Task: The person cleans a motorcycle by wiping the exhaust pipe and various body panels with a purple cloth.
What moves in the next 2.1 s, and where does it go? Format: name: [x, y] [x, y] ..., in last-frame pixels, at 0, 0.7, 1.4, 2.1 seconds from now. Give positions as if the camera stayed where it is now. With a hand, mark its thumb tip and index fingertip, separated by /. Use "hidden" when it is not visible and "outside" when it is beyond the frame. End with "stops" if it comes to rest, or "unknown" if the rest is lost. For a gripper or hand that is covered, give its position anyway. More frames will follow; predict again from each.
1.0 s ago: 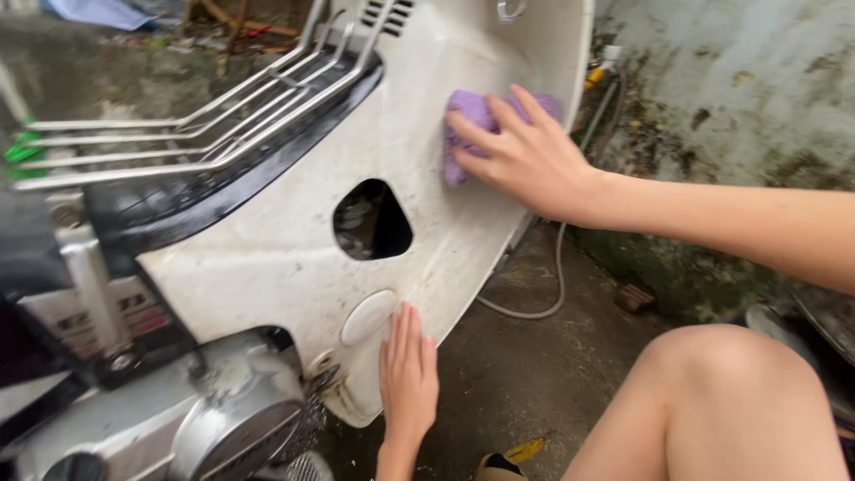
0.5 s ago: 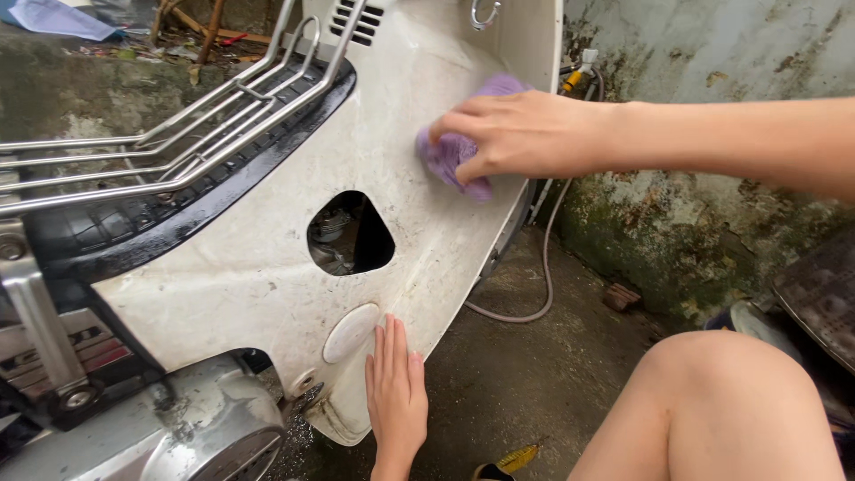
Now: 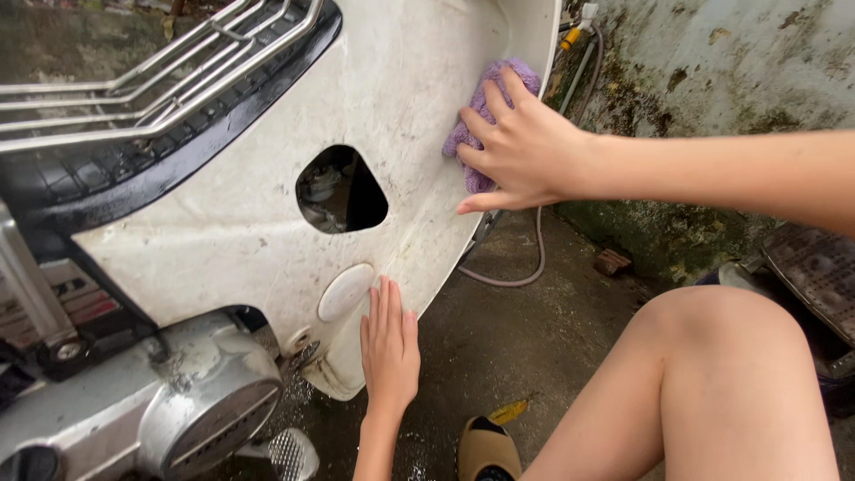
purple cloth: [488, 118] [491, 112] [435, 200] [401, 252]
left hand: [408, 313]/[391, 281] [391, 330]/[377, 299] [399, 341]/[368, 304] [381, 362]/[333, 342]
right hand: [460, 218]/[462, 139] [446, 202]/[454, 155] [394, 294]/[405, 236] [383, 290]/[392, 290]

